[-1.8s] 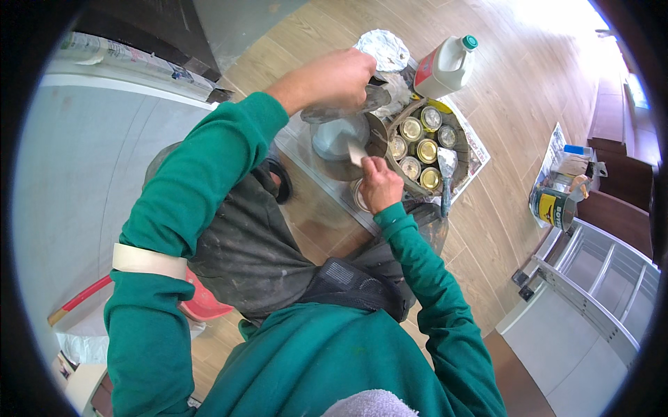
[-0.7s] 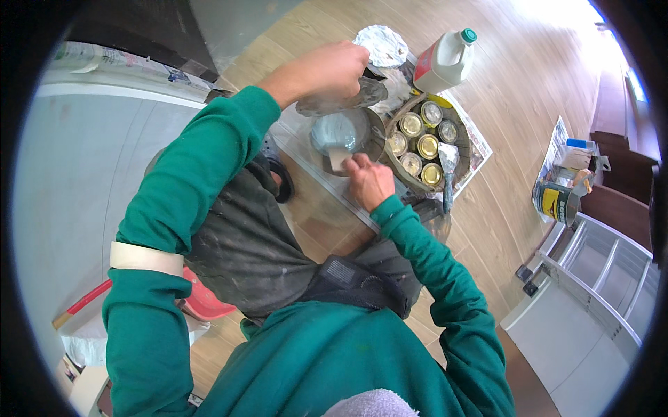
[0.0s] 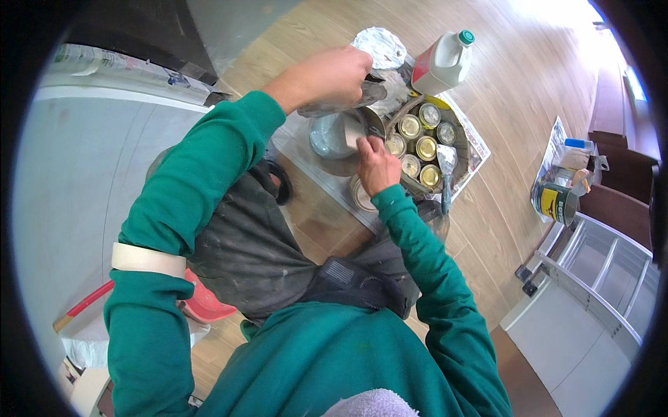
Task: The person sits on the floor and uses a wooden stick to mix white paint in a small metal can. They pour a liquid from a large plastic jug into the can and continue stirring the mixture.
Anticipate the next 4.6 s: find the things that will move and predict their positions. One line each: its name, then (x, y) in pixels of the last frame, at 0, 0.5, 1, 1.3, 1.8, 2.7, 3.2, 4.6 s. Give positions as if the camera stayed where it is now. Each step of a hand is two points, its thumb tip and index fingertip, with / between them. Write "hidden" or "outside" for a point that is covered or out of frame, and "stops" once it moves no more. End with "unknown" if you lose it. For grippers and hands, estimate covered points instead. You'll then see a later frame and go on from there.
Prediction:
flat wooden stirring stick: (354, 136) (334, 135) (335, 139) (350, 147) (352, 136) (337, 155) (354, 152) (347, 161)
right hand: (363, 156)/(358, 144) (350, 155)/(339, 142) (350, 159)/(339, 146) (365, 167)/(356, 155) (366, 157)/(359, 144) (351, 164)/(354, 160) (361, 174)/(365, 167) (360, 177)/(355, 167)

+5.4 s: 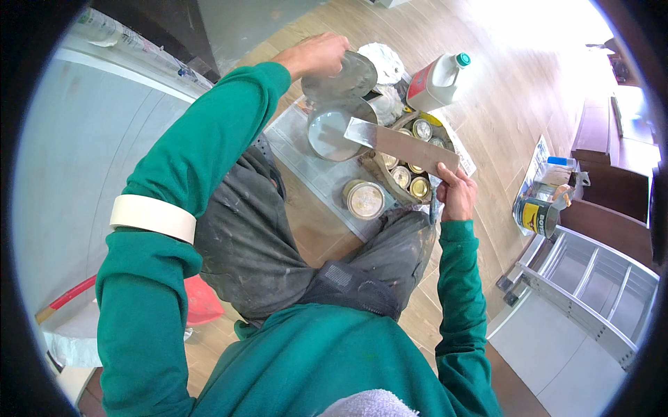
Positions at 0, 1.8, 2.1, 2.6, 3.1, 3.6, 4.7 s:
flat wooden stirring stick: (403, 147) (345, 140) (343, 127) (325, 139) stops
large plastic jug with red label: (434, 83) (434, 83) (434, 83) (434, 83) (437, 84) (523, 100) (433, 149)
green jug cap: (462, 59) (462, 59) (462, 59) (462, 59) (465, 60) (523, 55) hidden
left hand: (330, 63)/(338, 53) outside outside (409, 6)/(383, 3) (398, 31)/(386, 18) (460, 97)/(499, 89) (458, 71)/(420, 60)
right hand: (440, 164)/(437, 161) (356, 143)/(356, 141) (351, 132)/(349, 129) (391, 114)/(396, 116) (448, 75)/(448, 84) (514, 85)/(515, 86) (448, 98)/(459, 108)

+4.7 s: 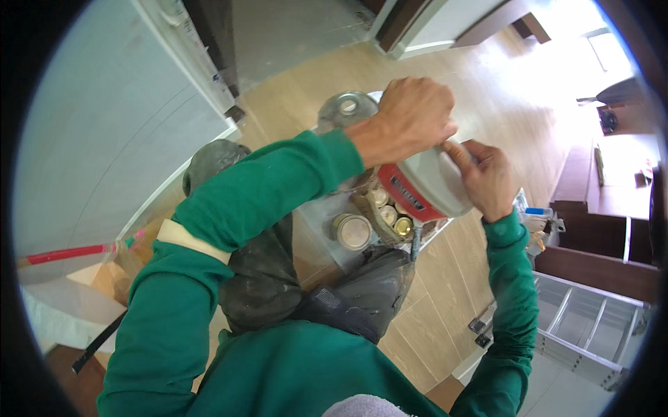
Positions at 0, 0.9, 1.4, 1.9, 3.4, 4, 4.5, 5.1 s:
large plastic jug with red label: (428, 182) (424, 199) (402, 214) (400, 210) (425, 186) (462, 147) (468, 137) (462, 129)
green jug cap: hidden hidden (427, 31) (428, 38) (416, 122) (462, 106) (478, 86) (467, 85)
left hand: (453, 123)/(426, 112) (433, 141)/(419, 130) (443, 40)/(408, 41) (441, 48)/(404, 51) (415, 130)/(414, 109) (462, 117)/(464, 106) (489, 94)/(486, 78) (471, 92)/(478, 76)
right hand: (444, 144)/(450, 154) (433, 181)/(440, 183) (391, 180)/(409, 178) (381, 173)/(398, 162) (434, 160)/(445, 166) (464, 115)/(473, 123) (475, 108)/(485, 111) (467, 102)/(478, 98)

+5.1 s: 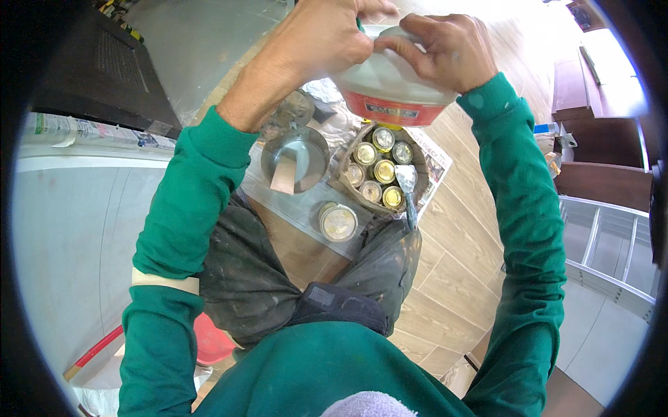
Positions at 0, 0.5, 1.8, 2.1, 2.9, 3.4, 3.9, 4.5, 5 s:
flat wooden stirring stick: (284, 173) (284, 173) (284, 173) (284, 173) (281, 173) (282, 166) (309, 149) (343, 171) (346, 161)
green jug cap: (360, 25) (370, 58) (384, 60) stops
small metal can of white paint: (337, 222) (337, 222) (346, 224) (343, 220) hidden hidden (327, 211) (321, 214) (321, 214)
small round paint can lid: (338, 224) (338, 224) (346, 224) (344, 221) hidden hidden (328, 211) (327, 209) (377, 204)
left hand: (377, 31)/(382, 5) (329, 27)/(316, 7) (337, 234)/(341, 206) (339, 241)/(338, 199) (330, 228)/(329, 204) (329, 214)/(334, 200) (326, 216)/(329, 197) (333, 222)/(319, 187) (369, 195)/(374, 187)
right hand: (385, 43)/(402, 31) (398, 70)/(402, 66) (406, 233)/(407, 230) (414, 247)/(413, 244) (282, 193)/(281, 182) (281, 184)/(286, 176) (315, 155)/(320, 153) (369, 183)/(368, 181) (367, 159)/(364, 163)

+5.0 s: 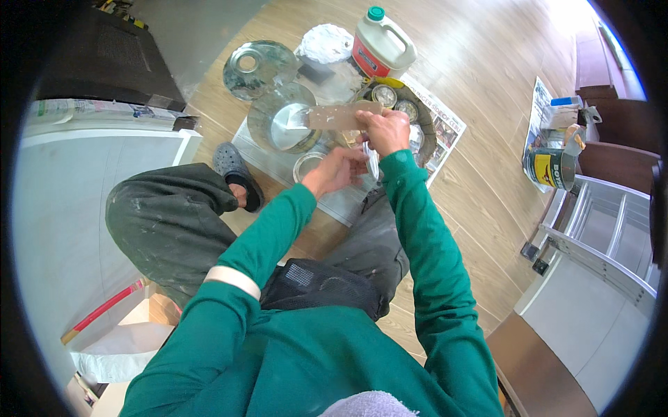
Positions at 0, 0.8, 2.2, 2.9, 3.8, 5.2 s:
flat wooden stirring stick: (338, 117) (346, 125) (322, 74) (318, 63) (324, 75) (352, 67)
small metal can of white paint: (308, 169) (315, 171) (204, 95) (206, 86) (213, 83) (206, 71)
small round paint can lid: (371, 162) (354, 141) stops
left hand: (364, 153)/(373, 146) (328, 193)/(299, 153) (239, 131)/(227, 59) (245, 121)/(232, 49) (247, 113)/(236, 42) (247, 100)/(222, 40)
right hand: (359, 113)/(358, 118) (371, 131)/(368, 129) (351, 59)/(351, 47) (332, 23)/(331, 29) (355, 50)/(351, 53) (416, 66)/(406, 70)

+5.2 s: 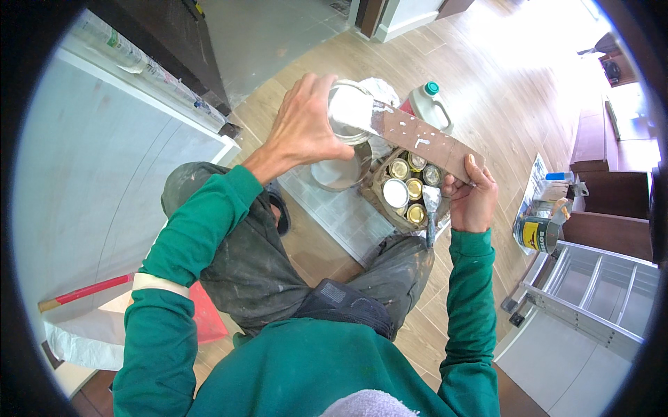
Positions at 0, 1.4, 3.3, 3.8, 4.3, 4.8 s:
flat wooden stirring stick: (415, 137) (405, 138) (417, 126) (411, 117) (405, 107) (399, 133)
right hand: (471, 156)/(462, 155) (467, 154)/(462, 139) (476, 125)/(472, 120) (459, 120)/(456, 90) (415, 97)/(438, 94) (433, 126)/(433, 124)

